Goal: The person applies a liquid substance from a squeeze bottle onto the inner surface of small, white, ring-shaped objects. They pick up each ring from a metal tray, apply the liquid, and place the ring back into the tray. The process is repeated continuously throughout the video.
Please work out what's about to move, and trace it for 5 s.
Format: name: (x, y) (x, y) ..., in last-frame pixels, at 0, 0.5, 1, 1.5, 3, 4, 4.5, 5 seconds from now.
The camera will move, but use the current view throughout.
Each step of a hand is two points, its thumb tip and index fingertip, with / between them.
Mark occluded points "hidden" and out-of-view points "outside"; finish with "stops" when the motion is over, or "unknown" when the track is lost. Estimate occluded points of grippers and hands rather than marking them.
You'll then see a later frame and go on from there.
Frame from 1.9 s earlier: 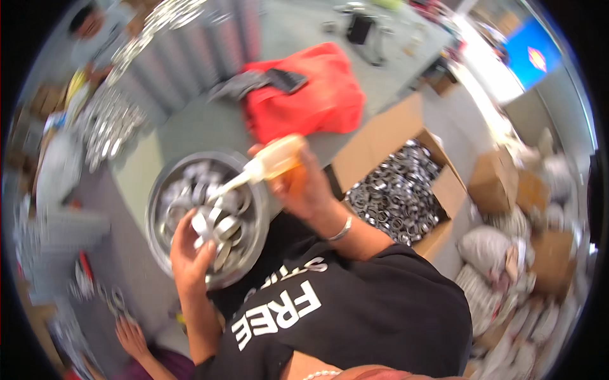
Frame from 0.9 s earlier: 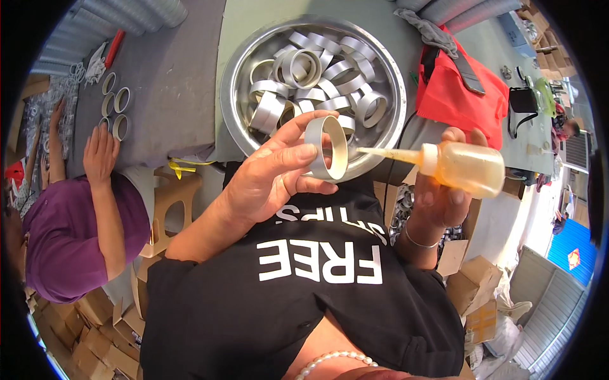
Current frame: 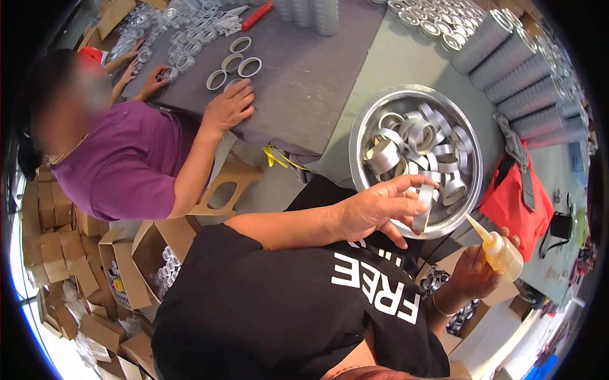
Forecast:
squeeze bottle of amber glue: (501, 255) (485, 282) (463, 272) (473, 271) (486, 232) (488, 231) (490, 225) (457, 274)
silver-white ring: (423, 207) (407, 212) (396, 221) (409, 229) (291, 60) stops
silver-white ring: hidden hidden hidden hidden (385, 144) (369, 125) (311, 109) (385, 214)
left hand: (422, 209)/(434, 185) (409, 187)/(420, 205) (409, 191)/(418, 217) (407, 256)/(429, 197) (370, 165)/(401, 148) (383, 145)/(389, 107) (327, 120)/(322, 93) (390, 176)/(407, 210)
right hand: (499, 281)/(513, 235) (463, 300)/(507, 259) (439, 279)/(480, 253) (452, 287)/(487, 251) (504, 238)/(482, 215) (505, 240)/(483, 215) (508, 236)/(486, 208) (418, 292)/(481, 258)

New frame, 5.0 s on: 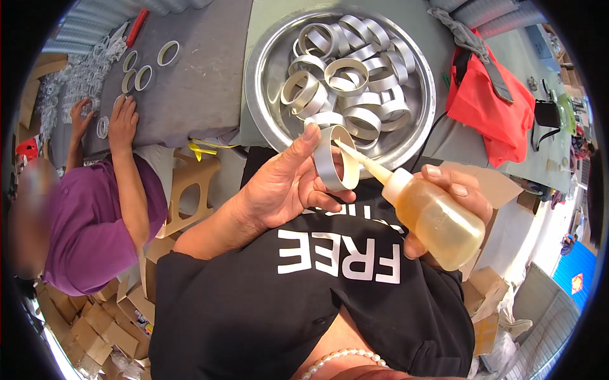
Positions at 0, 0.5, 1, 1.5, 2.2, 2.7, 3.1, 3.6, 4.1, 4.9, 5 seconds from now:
squeeze bottle of amber glue: (435, 218) (437, 209) (455, 160) (463, 130) (462, 145) (467, 147) (458, 219) (439, 212) (460, 180) (464, 134) (466, 139)
silver-white ring: (336, 158) (346, 160) (371, 185) (196, 42) stops
silver-white ring: hidden hidden hidden hidden (218, 58) (198, 110) (345, 165) (348, 166) (372, 182) (159, 54) (159, 54)
left hand: (304, 123)/(352, 150) (350, 195)/(346, 127) (353, 191)/(372, 175) (233, 77)/(214, 35) (240, 59)/(224, 31) (217, 123)/(199, 89) (323, 141)/(355, 157) (350, 203)/(348, 130) (352, 195)/(372, 180) (280, 106)/(312, 70) (286, 99)/(319, 71)
right hand: (392, 250)/(461, 191) (413, 248)/(461, 181) (472, 168)/(450, 132) (489, 130)/(450, 111) (489, 147)/(456, 121) (495, 154)/(459, 123) (426, 258)/(481, 187) (398, 240)/(464, 187) (468, 192)/(467, 144) (489, 135)/(453, 117) (491, 140)/(456, 121)

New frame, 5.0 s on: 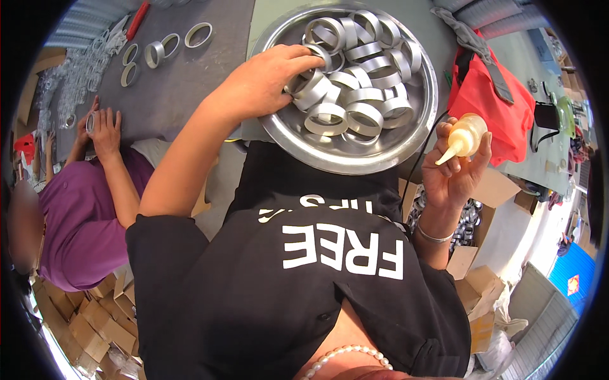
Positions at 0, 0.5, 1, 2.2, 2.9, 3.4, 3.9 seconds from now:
squeeze bottle of amber glue: (465, 136) (468, 187) (442, 200) (445, 133) (448, 126) (451, 120) (461, 137)
silver-white ring: (299, 83) (333, 140) (344, 159) hidden (200, 56) stops
silver-white ring: hidden hidden hidden hidden (287, 83) (210, 97) (220, 101)
left hand: (286, 91)/(321, 64) (312, 114)/(347, 125) (347, 156)/(354, 130) (233, 90)/(231, 46) (281, 105)/(280, 56) (219, 102)/(203, 73) (230, 113)/(214, 82)
right hand: (490, 138)/(456, 118) (465, 221)/(483, 149) (402, 223)/(459, 172) (478, 141)/(449, 122) (470, 128)/(443, 117) (475, 125)/(445, 112) (487, 141)/(456, 119)

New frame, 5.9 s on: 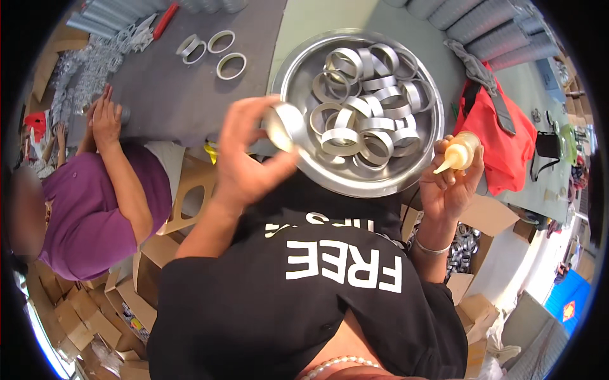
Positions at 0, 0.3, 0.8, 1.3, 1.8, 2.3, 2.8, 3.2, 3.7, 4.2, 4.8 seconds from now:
squeeze bottle of amber glue: (461, 152) (468, 156) (461, 170) (471, 167) (469, 165) (468, 219) (443, 220) (463, 195) (467, 154) (473, 163) (465, 158)
silver-white ring: (285, 127) (189, 67) (189, 67) hidden hidden hidden hidden hidden hidden hidden hidden
silver-white ring: hidden hidden (332, 162) (297, 145) (283, 152) (356, 170) (360, 179) (380, 196) (246, 114) (151, 89) (151, 89)
silver-white ring: hidden hidden hidden hidden hidden (324, 120) (324, 120) (324, 120) (324, 120) (328, 118) (275, 147)
left hand: (296, 150)/(281, 99) (290, 120)/(282, 84) (343, 180)/(345, 157) (313, 181)/(316, 165) (299, 185)/(321, 143) (336, 140)/(366, 160) (362, 201)/(369, 146) (354, 204)/(386, 185) (257, 129)/(239, 94) (327, 134)/(331, 99) (273, 165)/(275, 121)
right hand: (482, 152)/(453, 134) (489, 160)/(461, 140) (483, 178)/(466, 154) (486, 173)/(468, 161) (488, 173)/(466, 155) (456, 251)/(486, 184) (402, 242)/(465, 196) (467, 208)/(474, 163) (487, 156)/(456, 138) (494, 168)/(463, 147) (490, 165)/(457, 141)

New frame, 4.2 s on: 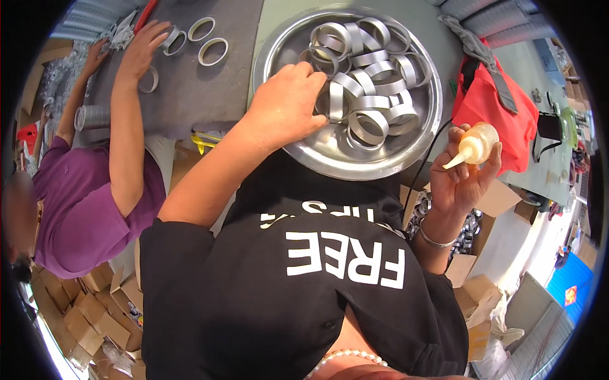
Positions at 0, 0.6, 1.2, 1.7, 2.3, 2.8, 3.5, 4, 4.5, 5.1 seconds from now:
squeeze bottle of amber glue: (477, 144) (469, 139) (433, 219) (450, 201) (457, 142) (458, 141) (460, 147) (448, 150) (468, 145) (459, 141)
silver-white ring: (319, 99) (263, 132) (344, 175) (355, 186) (231, 93) (167, 82) stops
silver-white ring: hidden hidden hidden hidden hidden hidden hidden hidden (328, 101) (303, 108)
left hand: (319, 115)/(322, 78) (262, 152)/(262, 104) (321, 143)/(351, 170) (342, 209)/(355, 159) (226, 96)/(234, 81) (199, 85)/(241, 63) (217, 108)/(212, 91) (186, 97)/(210, 85) (323, 127)/(336, 88) (310, 132)/(312, 83)
right hand: (499, 150)/(467, 127) (495, 146)/(460, 120) (391, 252)/(457, 189) (448, 227)/(460, 162) (479, 145)/(446, 124) (482, 143)/(448, 127) (484, 150)/(454, 131) (468, 152)/(438, 143) (485, 151)/(460, 135) (476, 148)/(451, 127)

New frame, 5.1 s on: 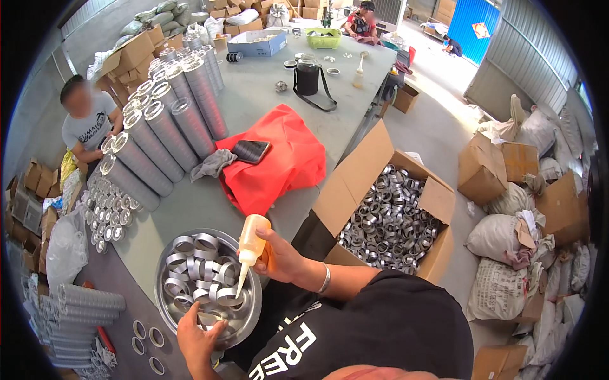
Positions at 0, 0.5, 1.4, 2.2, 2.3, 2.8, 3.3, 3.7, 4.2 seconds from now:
squeeze bottle of amber glue: (253, 239) (253, 239) (261, 243) (261, 316) (258, 320) (252, 313) (243, 270) (253, 232) (258, 229)
silver-white ring: (208, 320) (217, 342) (183, 358) (224, 335) (226, 336) (218, 343) (229, 344) (165, 355) (163, 364)
left hand: (224, 325)/(198, 306) (231, 352)/(207, 331) (195, 355)/(174, 354) (205, 336)/(241, 322) (207, 335)/(244, 321) (251, 346)/(208, 329) (245, 342)/(226, 338) (174, 352)/(154, 351) (221, 313)/(202, 306)
right hand: (261, 227)/(243, 241) (263, 225)/(243, 239) (273, 239)/(248, 232) (277, 346)/(247, 299) (277, 347)/(241, 303) (266, 340)/(243, 291) (240, 256)/(230, 265) (260, 213)/(238, 236) (266, 211)/(243, 230)

